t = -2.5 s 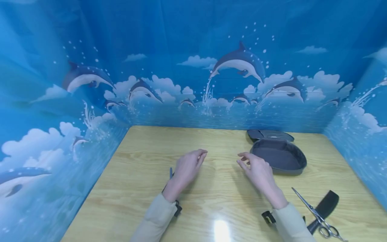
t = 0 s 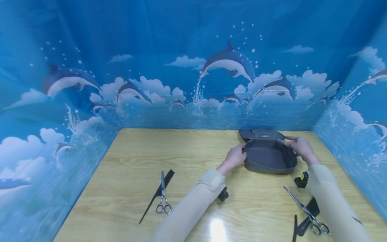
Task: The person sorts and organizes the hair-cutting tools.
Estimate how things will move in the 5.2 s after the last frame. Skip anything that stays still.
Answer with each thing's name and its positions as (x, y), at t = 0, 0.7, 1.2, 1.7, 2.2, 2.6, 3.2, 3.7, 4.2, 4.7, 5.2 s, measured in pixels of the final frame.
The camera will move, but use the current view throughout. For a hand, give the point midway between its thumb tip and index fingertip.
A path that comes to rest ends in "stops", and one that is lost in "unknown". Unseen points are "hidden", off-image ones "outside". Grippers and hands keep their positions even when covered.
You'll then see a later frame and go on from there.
gray zippered case: (268, 152) (266, 153) (263, 153) (258, 154) (252, 155) (248, 155) (247, 155) (246, 155) (241, 156) (237, 157) (234, 158)
left hand: (245, 147) (243, 148) (239, 149) (235, 149) (230, 150) (226, 150) (225, 151) (223, 151) (218, 152) (215, 153) (211, 154)
right hand: (284, 140) (283, 140) (279, 140) (274, 140) (269, 141) (265, 140) (265, 141) (263, 141) (258, 142) (255, 143) (251, 144)

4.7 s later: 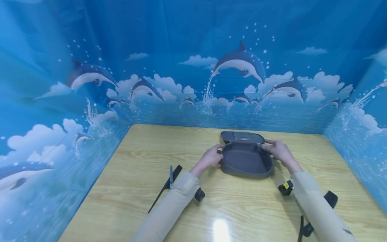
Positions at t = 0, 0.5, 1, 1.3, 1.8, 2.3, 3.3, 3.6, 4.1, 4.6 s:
gray zippered case: (246, 155) (242, 155) (239, 156) (238, 156) (237, 157) (235, 158) (229, 160) (228, 161) (225, 162) (223, 165)
left hand: (223, 151) (219, 152) (217, 153) (215, 153) (214, 154) (213, 155) (207, 157) (206, 158) (202, 160) (200, 163)
right hand: (263, 143) (260, 144) (258, 145) (256, 145) (255, 146) (254, 147) (248, 149) (248, 150) (245, 152) (243, 153)

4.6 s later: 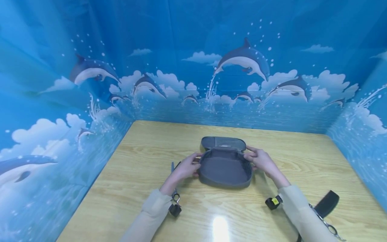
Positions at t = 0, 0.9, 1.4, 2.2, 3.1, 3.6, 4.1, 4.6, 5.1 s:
silver hair-cutting scissors: (318, 216) (318, 216) (318, 216) (318, 216) (318, 216) (318, 216) (318, 216) (318, 216) (311, 207)
left hand: (201, 160) (198, 163) (198, 166) stops
right hand: (245, 151) (243, 155) (243, 157) (243, 158) (268, 168) (294, 185) (294, 196) (296, 193) (298, 190)

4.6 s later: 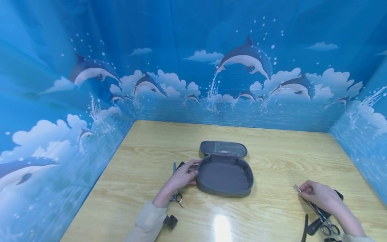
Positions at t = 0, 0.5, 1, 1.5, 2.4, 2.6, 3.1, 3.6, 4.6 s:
silver hair-cutting scissors: (318, 212) (318, 210) (313, 201) (290, 181) (243, 163) (237, 162) (229, 165) (227, 164) (207, 155)
left hand: (199, 167) (199, 167) (199, 167) (199, 165) (213, 160) (216, 162) (214, 166) (211, 163) (192, 152)
right hand: (300, 193) (301, 190) (303, 178) (289, 165) (257, 150) (252, 152) (243, 158) (241, 159) (246, 155)

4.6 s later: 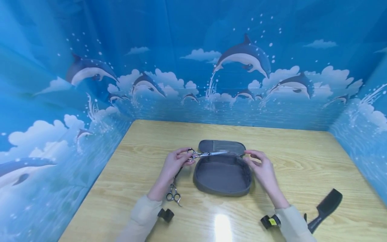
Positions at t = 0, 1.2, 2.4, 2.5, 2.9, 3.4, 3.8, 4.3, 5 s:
silver hair-cutting scissors: (204, 155) (196, 148) (206, 148) stops
left hand: (190, 151) (182, 145) (197, 147) (197, 147) (196, 147) (196, 146) (197, 147) stops
right hand: (245, 155) (244, 154) (244, 153) (244, 152) (228, 144) (212, 149) (212, 148) (213, 147) (215, 145)

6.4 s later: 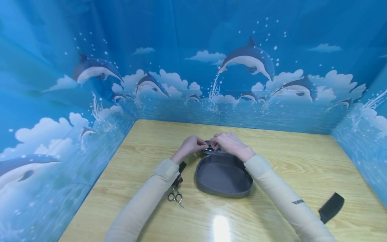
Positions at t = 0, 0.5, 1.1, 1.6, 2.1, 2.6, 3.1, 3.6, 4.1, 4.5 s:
left hand: (208, 146) (208, 147) (207, 145) (204, 146) (196, 139) (178, 152) (172, 181) (176, 188) (176, 187) (174, 189)
right hand: (213, 148) (214, 148) (214, 148) (215, 149) (215, 149) (218, 149) (235, 150) (241, 158) stops

